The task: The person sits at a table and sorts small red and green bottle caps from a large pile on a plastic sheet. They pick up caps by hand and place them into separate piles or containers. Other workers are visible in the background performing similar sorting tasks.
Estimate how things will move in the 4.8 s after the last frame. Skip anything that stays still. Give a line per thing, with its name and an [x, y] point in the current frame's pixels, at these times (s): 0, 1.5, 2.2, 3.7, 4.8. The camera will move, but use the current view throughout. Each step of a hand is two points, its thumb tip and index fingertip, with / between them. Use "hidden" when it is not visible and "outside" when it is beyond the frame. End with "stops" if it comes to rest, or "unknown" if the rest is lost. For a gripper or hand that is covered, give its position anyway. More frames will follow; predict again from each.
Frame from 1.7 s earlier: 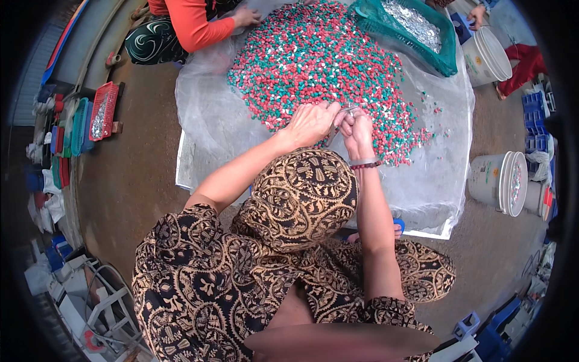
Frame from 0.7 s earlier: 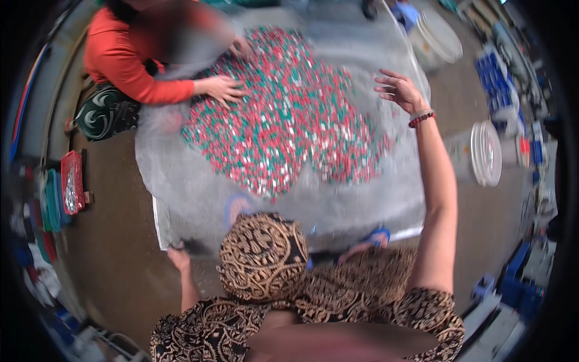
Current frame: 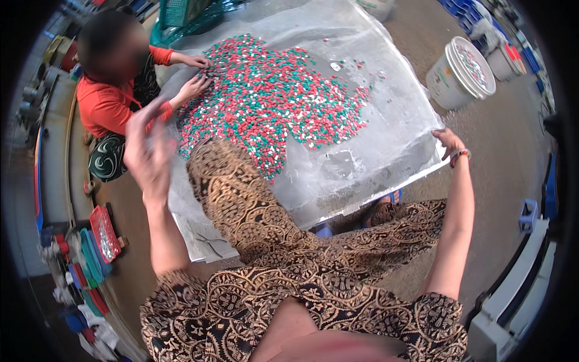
translucent white mesh sheet with red and green caps: [299, 118] [322, 76] [303, 75] [259, 131] [307, 86]
left hand: [173, 125]/[167, 103] [385, 136]/[412, 153] [336, 42]/[356, 57] [347, 62]/[347, 81] [396, 82]/[401, 91]
right hand: [433, 129]/[436, 130] [418, 95]/[414, 95] [459, 62]/[427, 46] [412, 38]/[413, 39] [308, 38]/[311, 41]

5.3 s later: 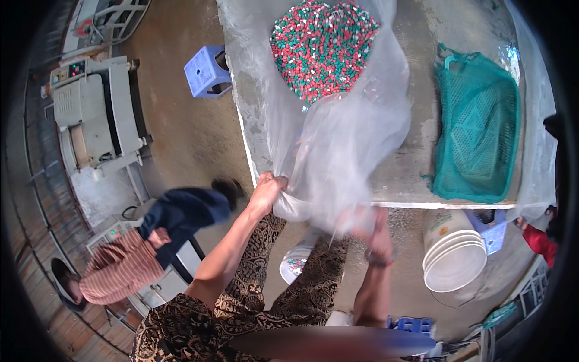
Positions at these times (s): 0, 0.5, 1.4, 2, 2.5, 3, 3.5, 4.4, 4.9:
translucent white mesh sheet with red and green caps: [330, 113] [334, 109] [343, 86] [345, 97] [348, 106] [338, 81] [334, 75] [341, 86] [347, 94]
left hand: [281, 186]/[280, 187] [319, 239]/[313, 233] [493, 129]/[479, 101] [338, 153]/[344, 158] [339, 161]/[348, 164] [344, 175]/[348, 179] [350, 148]/[349, 150] [339, 134]/[348, 144] [340, 147]/[335, 143]
right hand: [354, 228]/[349, 216] [327, 181]/[312, 181] [304, 205]/[306, 192] [323, 208]/[322, 203] [352, 234]/[353, 235] [344, 121]/[380, 101] [353, 127]/[352, 124] [390, 125]/[376, 120] [374, 141]/[360, 136]

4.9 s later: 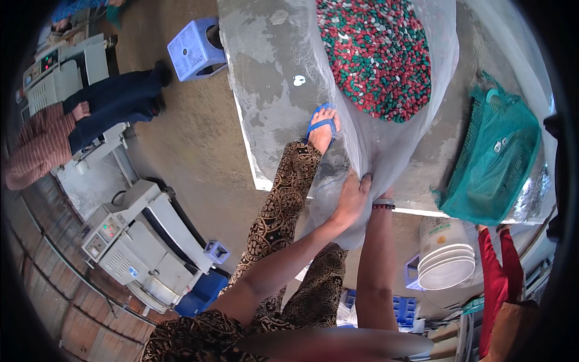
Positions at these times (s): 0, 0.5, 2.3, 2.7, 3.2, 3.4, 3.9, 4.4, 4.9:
translucent white mesh sheet with red and green caps: [378, 104] [367, 85] [373, 63] [369, 88] [376, 88] [374, 82] [374, 85] [383, 84] [389, 85]
left hand: [367, 175]/[359, 164] [357, 143]/[351, 130] [479, 127]/[482, 107] [346, 120]/[315, 106] [365, 123]/[358, 123] [358, 136]/[357, 135] [351, 133]/[351, 135] [366, 138]/[365, 138] [406, 114]/[399, 122]
right hand: [398, 161]/[382, 150] [388, 112]/[375, 107] [353, 177]/[350, 162] [373, 163]/[366, 158] [370, 164]/[355, 154] [373, 169]/[352, 154] [370, 167]/[350, 154] [390, 176]/[369, 159] [401, 175]/[385, 163]

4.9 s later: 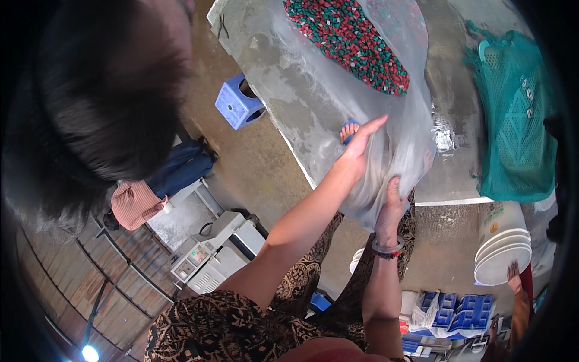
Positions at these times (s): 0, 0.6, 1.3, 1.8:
translucent white mesh sheet with red and green caps: [366, 100] [327, 91] [332, 77] [336, 98]
left hand: [385, 121]/[392, 126] [315, 158]/[328, 155] [358, 108]/[374, 120] [355, 125]/[356, 130]
right hand: [392, 176]/[389, 166] [326, 222]/[334, 207] [370, 170]/[352, 158] [341, 172]/[342, 171]

